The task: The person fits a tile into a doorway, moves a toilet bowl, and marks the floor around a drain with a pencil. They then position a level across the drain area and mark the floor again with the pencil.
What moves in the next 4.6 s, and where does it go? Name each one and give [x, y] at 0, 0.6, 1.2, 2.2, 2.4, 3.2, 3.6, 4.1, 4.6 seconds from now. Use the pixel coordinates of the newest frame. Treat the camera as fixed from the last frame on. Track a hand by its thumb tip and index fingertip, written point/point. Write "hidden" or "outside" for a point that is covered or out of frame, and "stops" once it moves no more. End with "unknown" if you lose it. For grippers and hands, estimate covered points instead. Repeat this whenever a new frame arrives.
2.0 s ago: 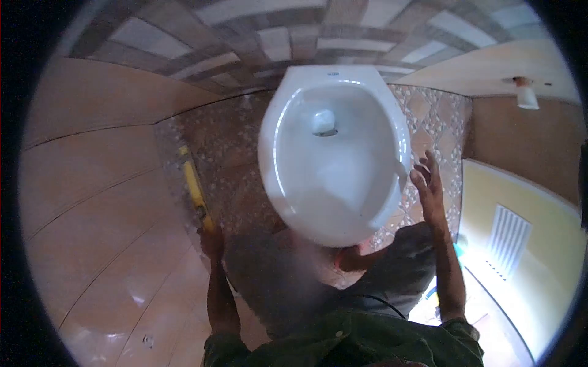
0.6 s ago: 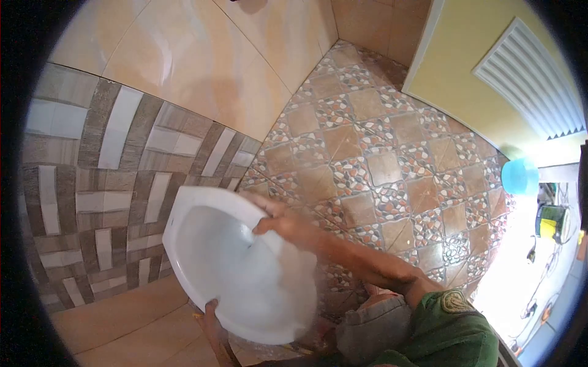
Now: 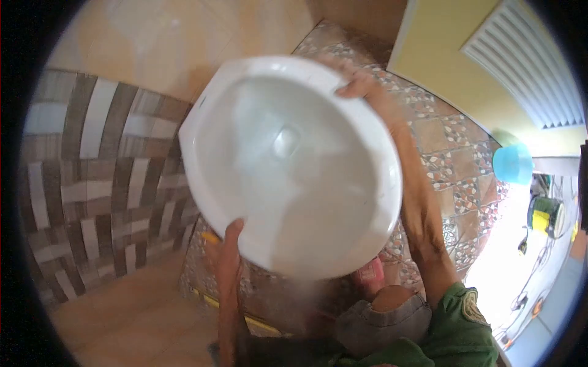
white ceramic toilet bowl: [290, 167] [302, 146] [285, 178] stops
yellow-orange pencil: [210, 238] [227, 192] [256, 291] [272, 244] [279, 241] [278, 241] [281, 241] [243, 256] [279, 274]
left hand: [240, 222]/[229, 215] [239, 196]/[237, 199] [263, 288]/[266, 287] [274, 250]/[266, 243] [280, 248]/[275, 243] [274, 247]/[272, 244] [275, 245]/[274, 242] [245, 249]/[250, 249] [283, 264]/[280, 261]
right hand: [339, 114]/[332, 85] [385, 151]/[381, 131] [315, 267]/[315, 253] [295, 254]/[295, 246] [296, 255]/[296, 248] [292, 260]/[289, 252] [288, 259]/[290, 254] [310, 278]/[308, 265] [317, 277]/[316, 263]

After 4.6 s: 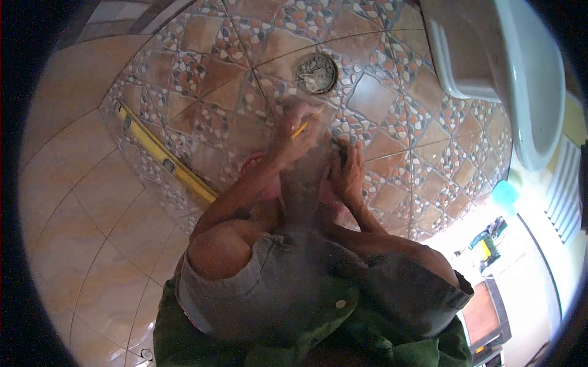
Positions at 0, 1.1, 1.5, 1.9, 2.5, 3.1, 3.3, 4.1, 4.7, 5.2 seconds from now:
yellow spirit level: [171, 163] [171, 163] [171, 163] [171, 163] [171, 163] [171, 163] [171, 163] [176, 168] [208, 107] [216, 46]
yellow-orange pencil: [300, 129] [303, 122] [311, 139] [264, 50] [269, 50] [270, 51] [267, 45] hidden hidden [213, 115]
left hand: [317, 119]/[314, 111] [318, 113]/[320, 106] [321, 128]/[322, 120] [291, 52]/[284, 50] [290, 45]/[286, 47] [292, 48]/[286, 50] [288, 40]/[283, 42] [194, 133]/[187, 123] [237, 108]/[230, 86] [259, 112]/[233, 71]
right hand: [333, 159]/[344, 140] [333, 156]/[343, 136] [338, 158]/[342, 139] [355, 150]/[347, 145] [340, 160]/[344, 142] [340, 159]/[343, 143] [339, 159]/[343, 142] [335, 158]/[341, 145] [325, 142]/[327, 126] [282, 186]/[278, 171]

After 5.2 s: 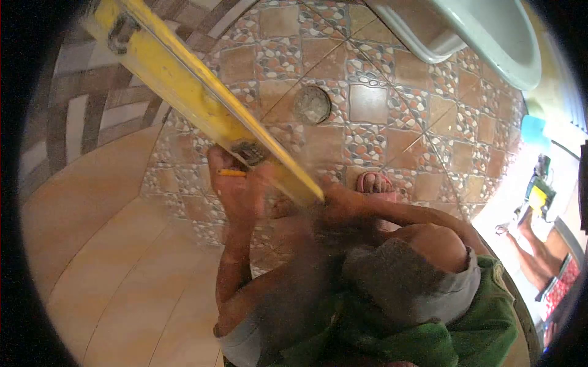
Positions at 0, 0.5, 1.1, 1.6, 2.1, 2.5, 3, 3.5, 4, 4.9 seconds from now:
yellow spirit level: [216, 119] [298, 136] [308, 109] [311, 117] [314, 115] [311, 115] [303, 112] [311, 113] [313, 111] [307, 112]
yellow-orange pencil: [232, 172] [246, 125] [257, 94] [244, 88] [246, 86] stops
left hand: [264, 158]/[234, 135] [265, 118]/[262, 115] [272, 93]/[269, 100] [260, 87]/[259, 95] [262, 85]/[261, 91] [261, 86]/[261, 90] [260, 85]/[263, 90] [260, 82]/[261, 90] [259, 79]/[257, 90] [261, 81]/[262, 89]
right hand: [321, 211]/[313, 200] [374, 197]/[372, 179] [368, 185]/[382, 172] [365, 201]/[386, 186] [366, 197]/[387, 183] stops

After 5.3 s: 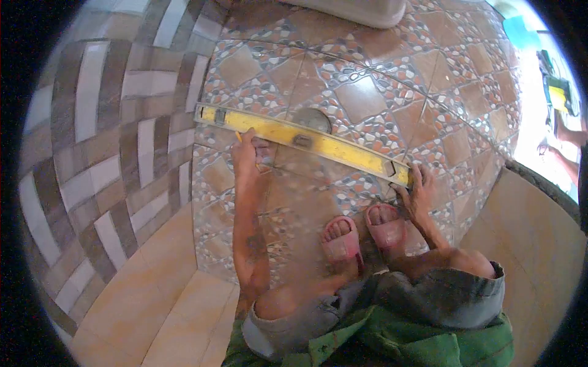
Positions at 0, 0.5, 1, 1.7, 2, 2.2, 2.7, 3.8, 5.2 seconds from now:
yellow-orange pencil: [239, 138] [242, 162] [326, 136] [375, 150] [321, 125] [344, 141] hidden hidden [209, 100]
left hand: [252, 130]/[258, 136] [235, 141]/[247, 145] [338, 138]/[332, 136] [381, 158]/[385, 151] [333, 125]/[331, 126] [355, 142]/[349, 139] [373, 156]/[378, 145] [393, 162]/[394, 157] [217, 99]/[215, 102]

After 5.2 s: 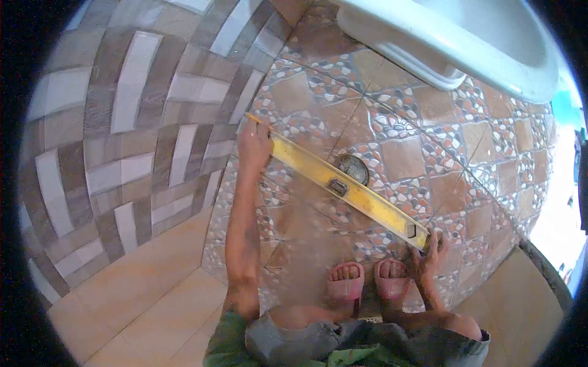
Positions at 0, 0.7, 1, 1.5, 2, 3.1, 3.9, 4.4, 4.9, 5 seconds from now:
yellow spirit level: [339, 185] [339, 185] [338, 185] [337, 182] [338, 185] [352, 252] [346, 250] stops
yellow-orange pencil: [256, 120] [274, 135] [283, 143] [297, 156] [313, 172] [293, 247] [322, 216] [327, 218] [310, 231] [305, 230]
left hand: [265, 123]/[262, 123] [286, 141]/[283, 138] [284, 132]/[278, 132] [374, 201]/[376, 192] [305, 177]/[314, 153] [294, 247]/[294, 238] [330, 213]/[327, 203] [334, 214]/[333, 207] [328, 219]/[329, 210] [325, 219]/[324, 212]
right hand: [415, 248]/[432, 229] [417, 251]/[434, 234] [413, 250]/[431, 231] [413, 249]/[433, 232] [404, 244]/[420, 222] [414, 222]/[417, 203] [413, 236]/[422, 221] stops

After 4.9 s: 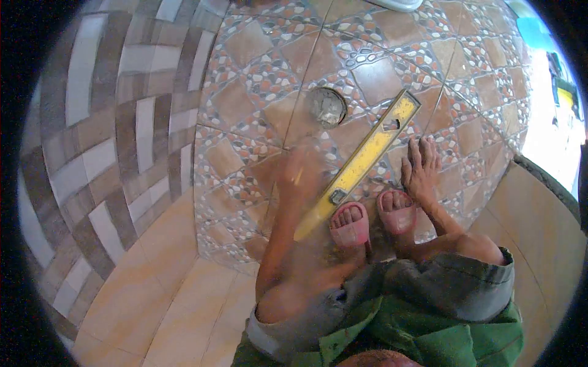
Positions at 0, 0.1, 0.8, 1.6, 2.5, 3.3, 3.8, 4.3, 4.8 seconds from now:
yellow-orange pencil: [299, 174] [293, 174] [305, 172] [290, 144] [274, 95] [305, 69] [305, 69] [304, 70] [302, 63]
left hand: [314, 156]/[313, 146] [311, 156]/[308, 149] [316, 156]/[310, 156] [307, 136]/[305, 132] [298, 91]/[296, 92] [331, 76]/[324, 74] [331, 75]/[327, 68] [328, 71]/[325, 71] [322, 64]/[325, 62]

